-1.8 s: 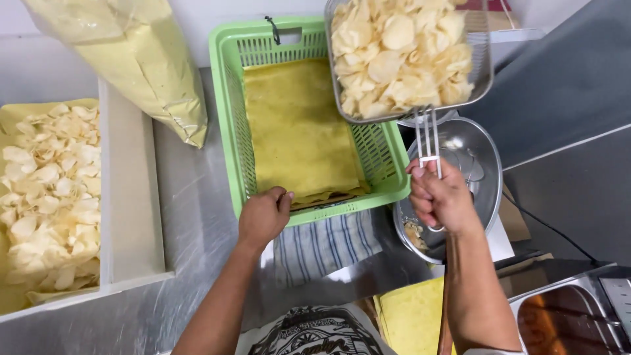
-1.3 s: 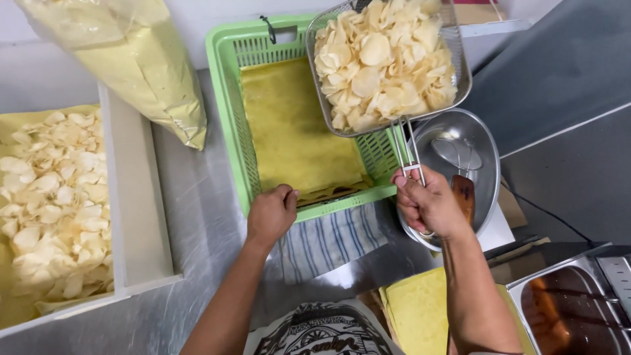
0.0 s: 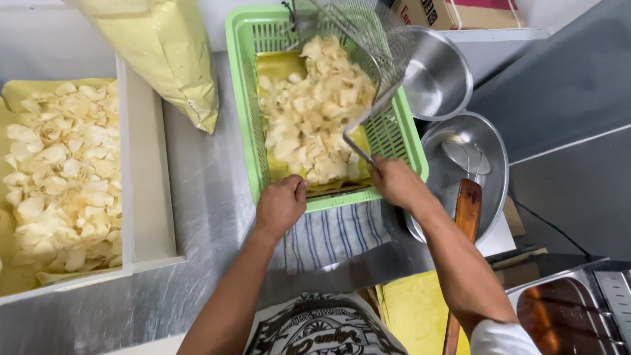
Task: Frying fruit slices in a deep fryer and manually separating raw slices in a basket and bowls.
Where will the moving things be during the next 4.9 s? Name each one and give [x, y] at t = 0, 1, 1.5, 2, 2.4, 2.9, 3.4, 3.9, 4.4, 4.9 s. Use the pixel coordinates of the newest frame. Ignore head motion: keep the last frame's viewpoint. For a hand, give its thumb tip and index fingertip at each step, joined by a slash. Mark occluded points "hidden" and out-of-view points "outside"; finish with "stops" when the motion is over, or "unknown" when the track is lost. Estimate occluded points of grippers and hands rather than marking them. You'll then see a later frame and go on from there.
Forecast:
wire mesh fryer basket: [357, 54] [343, 51] [505, 34] [446, 65] [443, 77] stops
wooden-handled mesh skimmer: [466, 222] [466, 222] [466, 222] [466, 222] [466, 222] [550, 235] [499, 231] [372, 204] [383, 172] [380, 153]
left hand: [306, 185]/[304, 186] [307, 184]/[303, 184] [305, 183]/[302, 183] [307, 183]/[302, 182] [309, 186]/[303, 183] [313, 192]/[308, 190] [312, 189]/[301, 201] [310, 188]/[304, 199] [309, 187]/[305, 198] [311, 189]/[307, 192]
right hand: [368, 172]/[372, 173] [385, 172]/[377, 151] [475, 108]/[469, 111] [449, 114]/[441, 120] [474, 217]/[488, 214] [474, 286]/[487, 274] [519, 292]/[498, 293] [426, 231]/[430, 205] [429, 194]/[432, 172] [414, 180]/[416, 159]

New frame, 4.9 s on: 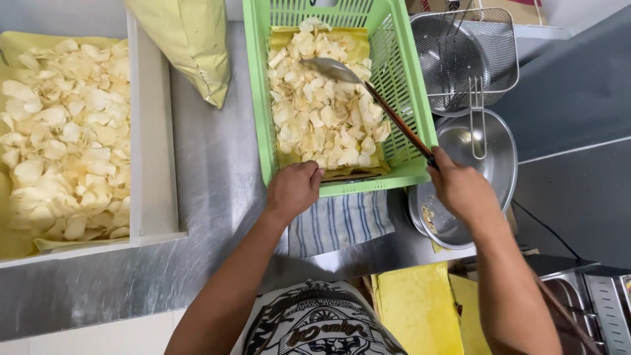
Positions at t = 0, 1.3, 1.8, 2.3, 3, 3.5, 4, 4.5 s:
wooden-handled mesh skimmer: [414, 140] [459, 176] [436, 163] [494, 209] [556, 220] [471, 240] [464, 255] [437, 236]
left hand: [321, 173]/[317, 176] [317, 170]/[313, 179] [318, 171]/[312, 181] [319, 171]/[312, 183] [318, 171]/[314, 174] [323, 171]/[319, 170] [321, 174]/[317, 171] [349, 250]/[357, 235]
right hand: [429, 172]/[432, 151] [492, 218]/[485, 193] [453, 196]/[448, 171] [529, 259]/[524, 222] [530, 263]/[542, 240] [450, 259]/[470, 247] [448, 285]/[473, 272] [417, 306]/[427, 302]

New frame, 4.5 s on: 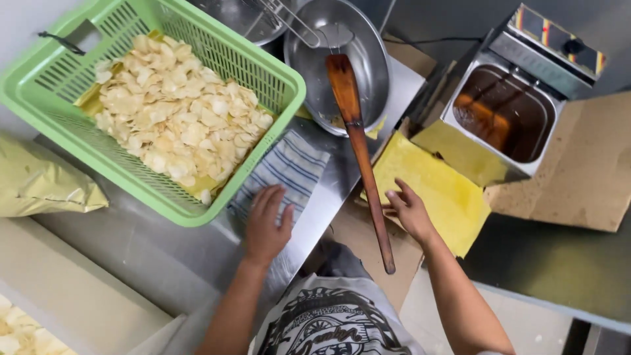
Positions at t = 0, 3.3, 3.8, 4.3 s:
wire mesh fryer basket: [246, 15] [564, 88] [568, 96] [543, 123]
left hand: [292, 205]/[286, 190] [567, 108]/[563, 115] [575, 125]/[579, 122] [521, 149]/[512, 147]

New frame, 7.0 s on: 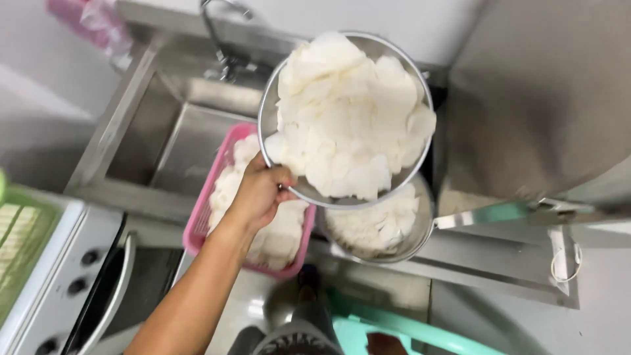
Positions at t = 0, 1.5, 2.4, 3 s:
shallow round metal bowl: [345, 120] outside outside outside
batch of raw white slices: [347, 113] outside outside outside
left hand: [291, 182]/[290, 155] outside outside outside
right hand: [364, 343]/[359, 338] outside outside outside

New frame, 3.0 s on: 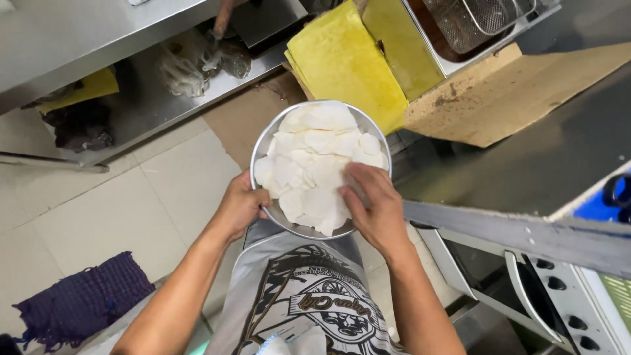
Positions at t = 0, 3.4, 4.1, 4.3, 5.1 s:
shallow round metal bowl: [320, 170] outside [348, 275] [369, 342] outside
batch of raw white slices: [317, 166] outside hidden hidden hidden
left hand: [270, 201]/[274, 183] outside [369, 230]/[401, 257] [394, 306]/[421, 330] outside
right hand: [341, 186]/[347, 169] [311, 242]/[313, 242] [309, 303]/[303, 303] [312, 325]/[322, 323] outside

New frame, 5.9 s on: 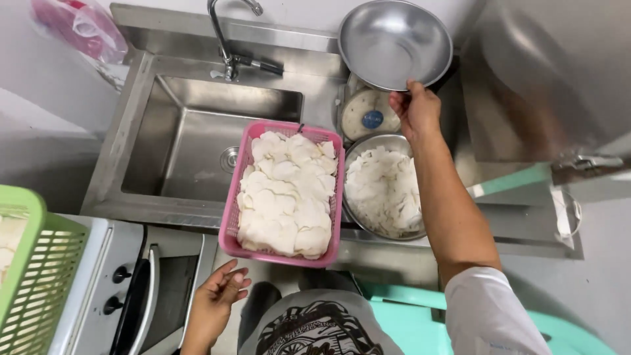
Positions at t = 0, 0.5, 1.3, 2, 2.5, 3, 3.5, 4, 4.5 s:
shallow round metal bowl: [395, 44] [402, 71] stops
small white slice piece: hidden hidden hidden hidden [308, 163] [358, 180] hidden hidden hidden
left hand: [239, 277]/[238, 262] [275, 212]/[267, 197] [286, 175]/[282, 161] [276, 181]/[277, 170] [274, 187]/[275, 177] [275, 188]/[276, 179] [279, 189]/[278, 182] [279, 191]/[279, 182] [275, 201]/[283, 190]
right hand: [410, 80]/[408, 85] [333, 177]/[335, 160] [294, 173]/[295, 172] [323, 168]/[321, 162] [303, 164]/[306, 160] [359, 173]/[362, 169] [394, 194]/[402, 182] [328, 191]/[329, 191] [338, 191]/[342, 182]

